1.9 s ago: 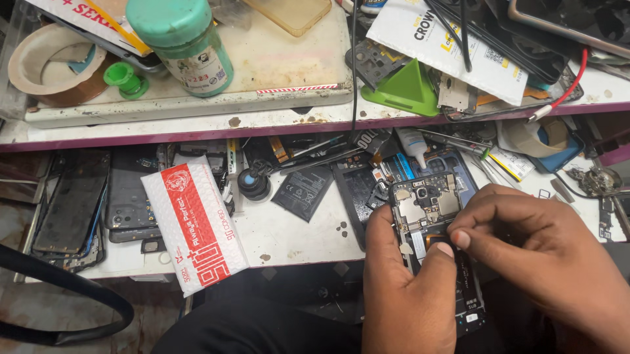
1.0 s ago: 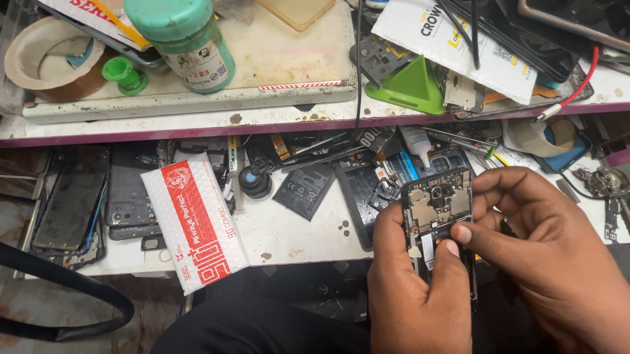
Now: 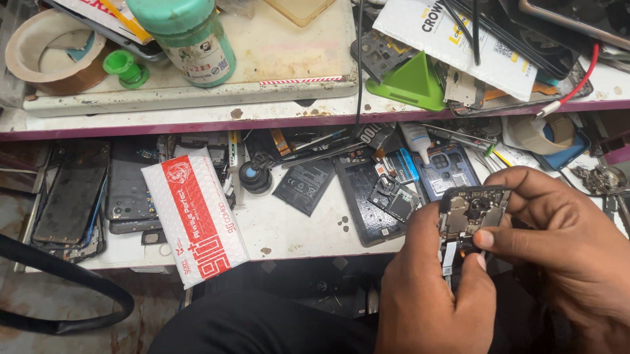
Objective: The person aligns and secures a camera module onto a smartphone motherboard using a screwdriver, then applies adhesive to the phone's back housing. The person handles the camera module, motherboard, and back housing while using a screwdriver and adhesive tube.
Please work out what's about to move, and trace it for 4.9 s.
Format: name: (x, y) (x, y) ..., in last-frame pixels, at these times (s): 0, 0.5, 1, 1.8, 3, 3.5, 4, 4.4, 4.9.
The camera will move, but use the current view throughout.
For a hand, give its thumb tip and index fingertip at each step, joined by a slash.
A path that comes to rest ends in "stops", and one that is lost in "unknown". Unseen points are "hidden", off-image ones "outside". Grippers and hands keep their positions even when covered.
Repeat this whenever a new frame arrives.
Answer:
opened smartphone with exposed motherboard and battery: (466, 252) (451, 288) (360, 227) (362, 208) (298, 323) (304, 314) (290, 303) (294, 287) (299, 281)
black camera module cover: hidden hidden hidden hidden (327, 253) (323, 245) (315, 239) (312, 235) (319, 230)
left hand: (474, 265)/(446, 206) (453, 284)/(435, 229) (354, 230)/(347, 189) (350, 207)/(338, 162) (284, 298)/(296, 259) (282, 282)/(299, 256) (276, 275)/(292, 254) (284, 263)/(296, 243) (268, 243)/(304, 242)
right hand: (482, 237)/(479, 195) (497, 238)/(485, 196) (376, 218)/(373, 197) (379, 199)/(371, 179) (359, 246)/(356, 240) (352, 248)/(351, 246) (340, 236)/(339, 219) (334, 230)/(335, 216) (345, 230)/(344, 215)

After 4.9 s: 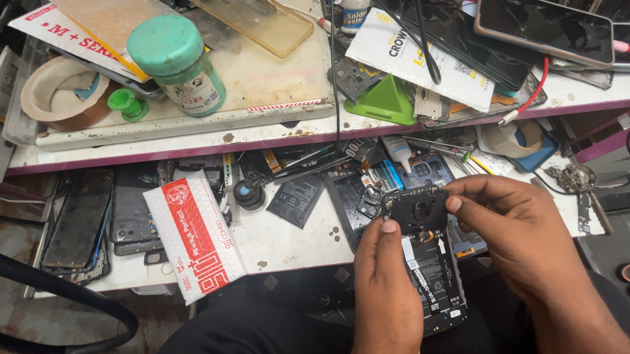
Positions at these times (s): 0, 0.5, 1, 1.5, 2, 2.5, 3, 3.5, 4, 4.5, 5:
opened smartphone with exposed motherboard and battery: (426, 260) (456, 270) (476, 278) (487, 298) (468, 324) outside outside outside (436, 338) (414, 331) (437, 332)
black camera module cover: (419, 211) (443, 217) (470, 231) (467, 249) (450, 270) (476, 291) (476, 296) (458, 286) (403, 276) (385, 273) (413, 264)
silver screwdriver with red cap: hidden hidden hidden hidden hidden hidden hidden (592, 219) (531, 239) (494, 243) (514, 248)
left hand: (387, 222)/(420, 220) (429, 231)/(455, 230) (450, 238)/(480, 247) (449, 246)/(473, 253) (435, 274)/(462, 275) (433, 301)/(459, 288) (444, 311)/(471, 310) (443, 303)/(456, 286) (414, 307)/(400, 272) (401, 308)/(343, 256) (460, 314)/(439, 280)
right hand: (453, 207)/(445, 194) (476, 209)/(468, 191) (498, 215)/(483, 209) (501, 243)/(474, 222) (488, 278)/(474, 253) (559, 271)/(541, 250) (547, 249)/(556, 241) (614, 234)/(592, 217) (529, 258)/(547, 208) (496, 263)/(512, 197) (507, 267)/(545, 179)

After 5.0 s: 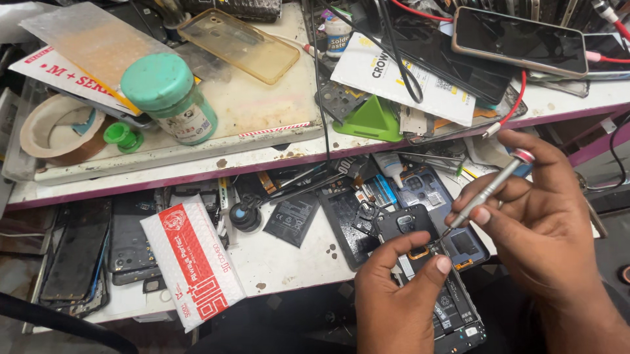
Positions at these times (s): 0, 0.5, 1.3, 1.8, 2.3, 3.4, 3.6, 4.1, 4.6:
opened smartphone with exposed motherboard and battery: (431, 280) (426, 264) (396, 252) (377, 236) (374, 234) (363, 233) (365, 232) (373, 228) (364, 211)
black camera module cover: (406, 225) (404, 214) (378, 206) (358, 190) (356, 189) (344, 189) (346, 188) (352, 185) (343, 170)
silver screwdriver with red cap: (484, 195) (479, 187) (441, 180) (404, 178) (397, 177) (379, 182) (381, 181) (388, 178) (422, 141)
left hand: (448, 261)/(429, 237) (437, 243)/(435, 236) (405, 235)/(402, 223) (401, 238)/(401, 230) (400, 236)/(400, 230) (386, 232)/(387, 226) (390, 229)/(391, 225) (396, 224)/(395, 219) (379, 206)/(381, 197)
right hand: (480, 211)/(501, 134) (475, 202)/(497, 128) (432, 196)/(453, 125) (398, 193)/(432, 123) (387, 197)/(417, 130) (376, 197)/(381, 161) (375, 199)/(380, 160) (380, 187)/(387, 154) (403, 154)/(453, 87)

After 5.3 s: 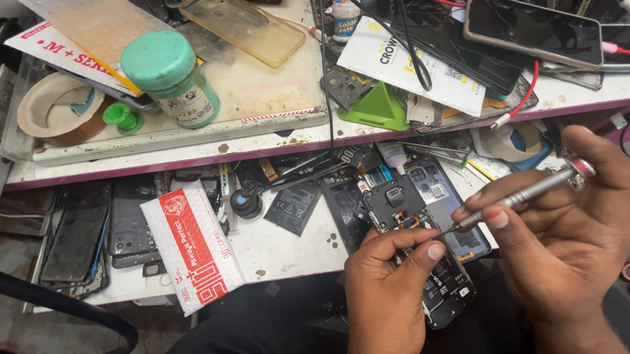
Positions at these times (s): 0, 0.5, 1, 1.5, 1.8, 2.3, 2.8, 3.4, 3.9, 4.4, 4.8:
opened smartphone with exposed motherboard and battery: (420, 250) (423, 250) (424, 254) (419, 256) (405, 252) (397, 255) (388, 255) (387, 254) (372, 249) (361, 239) (360, 235)
black camera module cover: (394, 200) (397, 198) (399, 201) (393, 202) (382, 201) (375, 204) (366, 204) (365, 203) (349, 200) (342, 193) (344, 191)
silver screwdriver with red cap: (518, 198) (504, 199) (475, 202) (461, 206) (436, 209) (424, 213) (415, 215) (410, 214) (399, 203) (387, 192) (412, 173)
left hand: (441, 246)/(438, 235) (448, 247)/(412, 193) (415, 242)/(356, 187) (406, 238)/(379, 185) (397, 232)/(376, 191) (384, 231)/(366, 197) (372, 235)/(357, 200) (370, 237)/(353, 202) (358, 234)/(339, 200) (351, 218)/(337, 192) (343, 206)/(340, 193)
right hand: (496, 203)/(567, 136) (482, 209)/(550, 134) (454, 213)/(516, 150) (441, 225)/(495, 160) (425, 228)/(463, 163) (416, 231)/(452, 167) (407, 235)/(435, 172) (402, 232)/(430, 170) (390, 222)/(421, 160) (383, 208)/(409, 145) (401, 186)/(439, 124)

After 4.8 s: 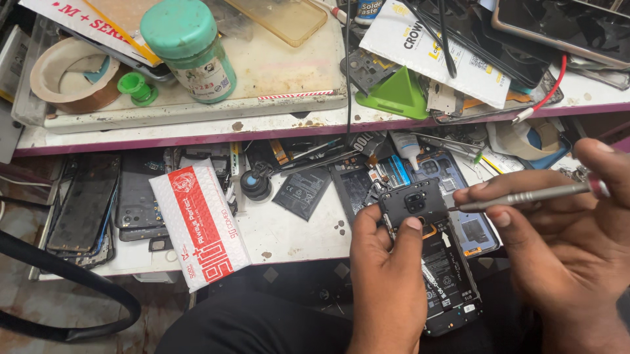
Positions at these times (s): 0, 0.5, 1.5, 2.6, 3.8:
opened smartphone with exposed motherboard and battery: (431, 256) (435, 245) (429, 245) (419, 233) (446, 246)
black camera module cover: (412, 205) (413, 194) (403, 197) (391, 188) (420, 195)
silver screwdriver with red cap: (525, 198) (496, 195) (466, 196) (494, 172) (515, 181)
left hand: (414, 221)/(405, 205) (407, 210)/(407, 196) (403, 212)/(395, 199) (395, 206)/(382, 196) (464, 225)/(456, 205)
right hand: (500, 209)/(579, 145) (476, 214)/(536, 147) (456, 210)/(469, 184) (480, 177)/(496, 143) (518, 174)/(527, 137)

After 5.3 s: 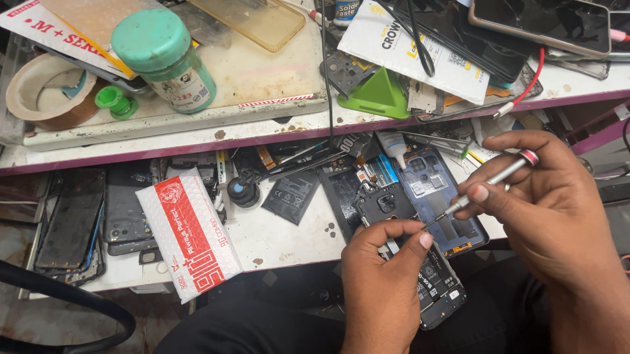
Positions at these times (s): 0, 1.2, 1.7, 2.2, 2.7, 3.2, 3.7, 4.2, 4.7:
opened smartphone with exposed motherboard and battery: (411, 254) (413, 247) (414, 244) (413, 244) (413, 246) (412, 247) (405, 234) (420, 236) (418, 238)
black camera module cover: (385, 205) (384, 198) (386, 195) (385, 196) (390, 195) (390, 197) (378, 186) (394, 189) (392, 189)
silver screwdriver with red cap: (480, 190) (483, 180) (470, 180) (466, 179) (466, 181) (465, 179) (472, 172) (496, 169) (491, 172)
left hand: (428, 237)/(424, 227) (421, 233)/(394, 190) (422, 234)/(397, 188) (417, 238)/(395, 190) (395, 220)/(399, 194) (401, 217)/(400, 196) (414, 213)/(404, 193) (437, 221)/(428, 202) (434, 221)/(426, 207)
right hand: (477, 187)/(487, 145) (474, 197)/(512, 114) (460, 197)/(477, 131) (452, 193)/(459, 142) (458, 182)/(471, 148) (448, 190)/(461, 144) (464, 183)/(470, 139) (489, 173)/(503, 119) (485, 174)/(495, 120)

